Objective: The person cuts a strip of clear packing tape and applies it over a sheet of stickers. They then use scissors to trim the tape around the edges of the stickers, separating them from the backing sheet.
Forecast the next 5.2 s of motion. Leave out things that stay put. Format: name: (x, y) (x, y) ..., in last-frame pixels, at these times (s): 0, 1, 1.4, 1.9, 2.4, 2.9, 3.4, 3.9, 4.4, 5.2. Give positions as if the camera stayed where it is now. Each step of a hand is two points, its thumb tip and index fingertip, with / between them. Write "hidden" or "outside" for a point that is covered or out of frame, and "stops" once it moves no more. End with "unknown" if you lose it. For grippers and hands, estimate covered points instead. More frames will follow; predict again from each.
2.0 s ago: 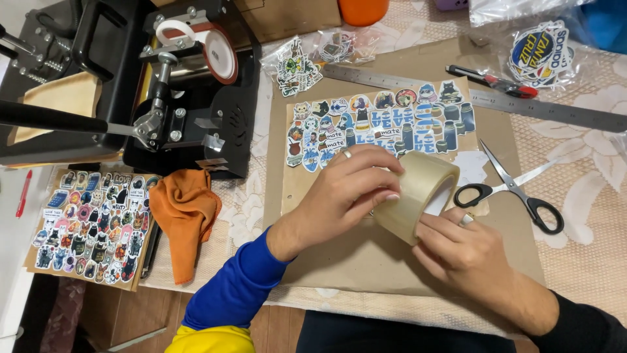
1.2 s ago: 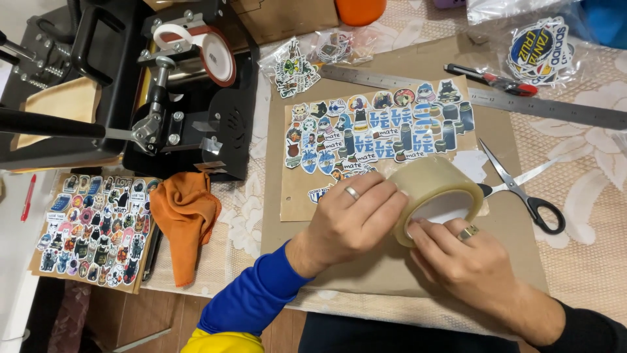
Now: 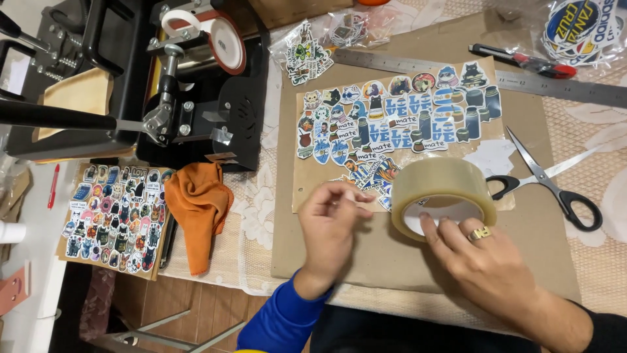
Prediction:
roll of clear packing tape: (443, 200) (426, 208) (427, 207) (425, 207) (427, 202) (457, 185) (478, 225) (468, 224) (455, 220) (415, 236)
left hand: (352, 191)/(358, 195) (374, 210)/(375, 211) (351, 208)/(360, 206) (378, 213)/(368, 218) (368, 203)/(370, 203) (376, 213)/(385, 209) (393, 267)/(362, 243) (365, 239)/(397, 239) (383, 231)/(393, 226) (408, 221)/(405, 214)
right hand: (450, 238)/(428, 216) (437, 246)/(415, 224) (436, 246)/(415, 224) (437, 245)/(415, 223) (440, 238)/(423, 220) (420, 221)/(448, 218) (434, 275)/(452, 263) (413, 254)/(448, 251) (414, 260)/(452, 258) (424, 244)/(446, 219)

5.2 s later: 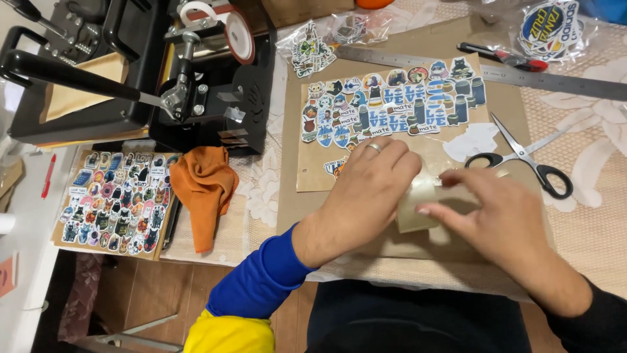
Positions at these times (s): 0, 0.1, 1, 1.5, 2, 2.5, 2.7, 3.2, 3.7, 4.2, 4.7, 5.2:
roll of clear packing tape: (415, 201) (415, 197) (418, 192) (418, 192) (411, 193) (409, 192) (410, 192) (417, 187) (420, 187) (415, 185) stops
black-handled scissors: (521, 153) (521, 153) (521, 153) (521, 153) (521, 153) (521, 153) (521, 153) (521, 153) (521, 153) (525, 153) (532, 159) (565, 155)
left hand: (411, 182)/(408, 175) (397, 176)/(407, 174) (391, 175)/(403, 169) (416, 172)/(403, 169) (398, 168)/(411, 166) (402, 166)/(405, 168) (406, 168)/(404, 171) (415, 164)/(410, 166) (402, 163)/(415, 166) (437, 134)/(414, 149) (428, 127)/(416, 146) (406, 129)/(413, 137)
right hand: (423, 211)/(441, 190) (433, 192)/(457, 164) (428, 165)/(434, 150) (423, 169)/(430, 148) (435, 163)/(436, 138) (422, 169)/(424, 164) (423, 167)/(425, 167) (411, 203)/(432, 155) (412, 192)/(435, 143) (494, 164)/(539, 138) (554, 179)/(559, 190) (572, 200)/(552, 142)

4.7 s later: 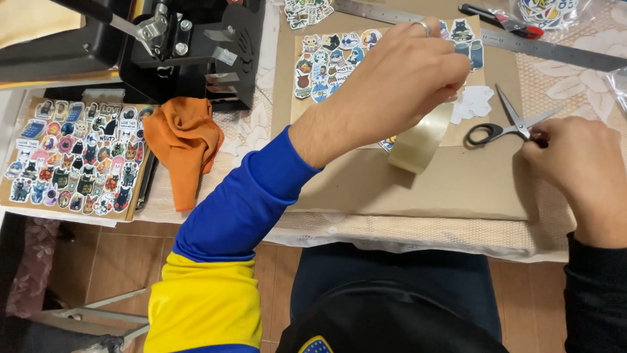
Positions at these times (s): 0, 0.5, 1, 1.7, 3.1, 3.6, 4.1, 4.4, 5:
black-handled scissors: (520, 127) (563, 115) (546, 133) (506, 110) hidden hidden (520, 108) (506, 108) (522, 124)
left hand: (445, 73)/(432, 92) (419, 77)/(430, 82) (431, 71)/(431, 89) (449, 67)/(436, 86) (255, 115)/(217, 80) (245, 98)/(190, 65) (289, 108)/(231, 67) (437, 116)/(438, 86) (450, 88)/(450, 89)
right hand: (540, 146)/(542, 157) (569, 156)/(550, 104) (525, 190)/(541, 139) (511, 161)/(502, 119) unknown

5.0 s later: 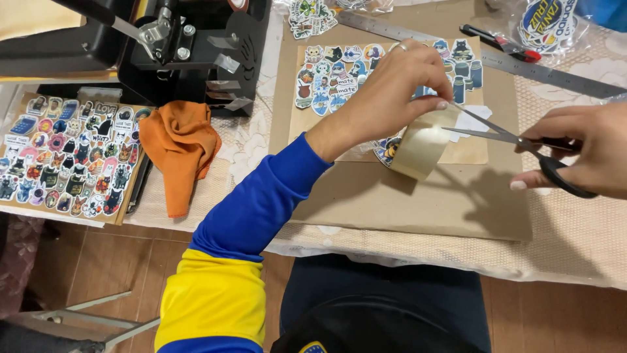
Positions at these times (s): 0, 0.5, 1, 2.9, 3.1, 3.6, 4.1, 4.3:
black-handled scissors: (517, 141) (499, 129) (502, 127) (499, 131) (491, 133) (491, 134) (521, 151) (460, 153)
left hand: (449, 103)/(449, 105) (452, 103)/(449, 106) (459, 104)/(450, 105) (230, 16)/(226, 4) (350, 47)/(345, 9) (438, 124)/(441, 116) (443, 105)/(439, 103) (443, 98)/(442, 96)
right hand: (512, 187)/(523, 154) (493, 170)/(498, 137) (502, 172)/(501, 136) (503, 168)/(505, 131) (495, 160)/(500, 132) (501, 153)/(506, 133) (465, 181)/(498, 143) (413, 171)/(449, 162)

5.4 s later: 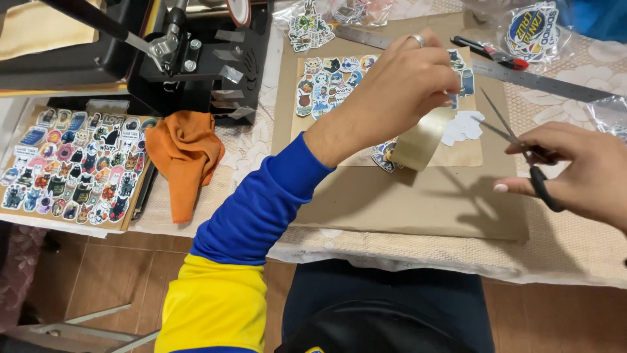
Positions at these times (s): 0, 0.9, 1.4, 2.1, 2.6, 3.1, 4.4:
black-handled scissors: (521, 147) (505, 115) (509, 116) (508, 115) (514, 113) (527, 120) (505, 118)
left hand: (450, 102)/(451, 96) (443, 78)/(444, 87) (451, 81)/(450, 89) (437, 116)/(456, 28) (441, 107)/(465, 26) (444, 93)/(456, 12) (446, 89)/(460, 10)
right hand: (500, 188)/(511, 153) (501, 163)/(500, 125) (509, 165)/(509, 127) (504, 155)/(517, 119) (512, 145)/(530, 112) (523, 168)/(529, 129) (502, 153)/(507, 123)

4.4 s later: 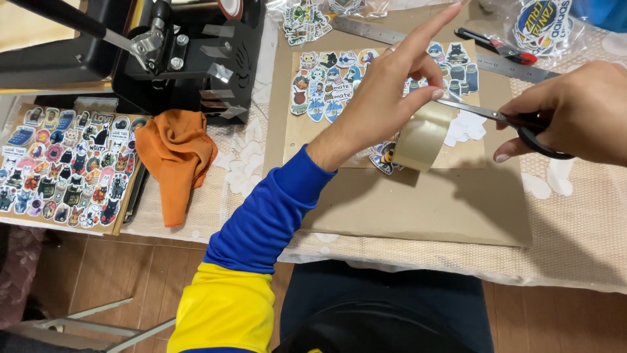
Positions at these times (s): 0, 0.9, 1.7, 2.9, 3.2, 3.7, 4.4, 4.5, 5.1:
roll of clear packing tape: (422, 136) (423, 136) (420, 127) (424, 120) (423, 114) (411, 112) hidden hidden hidden
black-handled scissors: (503, 118) (504, 110) (545, 135) (545, 135) (545, 135) (545, 135) (545, 135) (545, 135) hidden
left hand: (440, 88)/(454, 5) (418, 101)/(427, 2) (422, 91)/(420, 1) (421, 89)/outside (418, 85)/outside (446, 98)/outside (354, 212)/(324, 127) (332, 225)/(295, 158) (271, 203)/(217, 161)
right hand: (499, 154)/(506, 122) (497, 134)/(515, 109) (453, 103)/(477, 97) (451, 88)/(455, 89) (456, 93)/(472, 83) (410, 147)/(415, 140) (585, 106)/(586, 99) (500, 132)/(496, 114) (293, 166)/(290, 160)

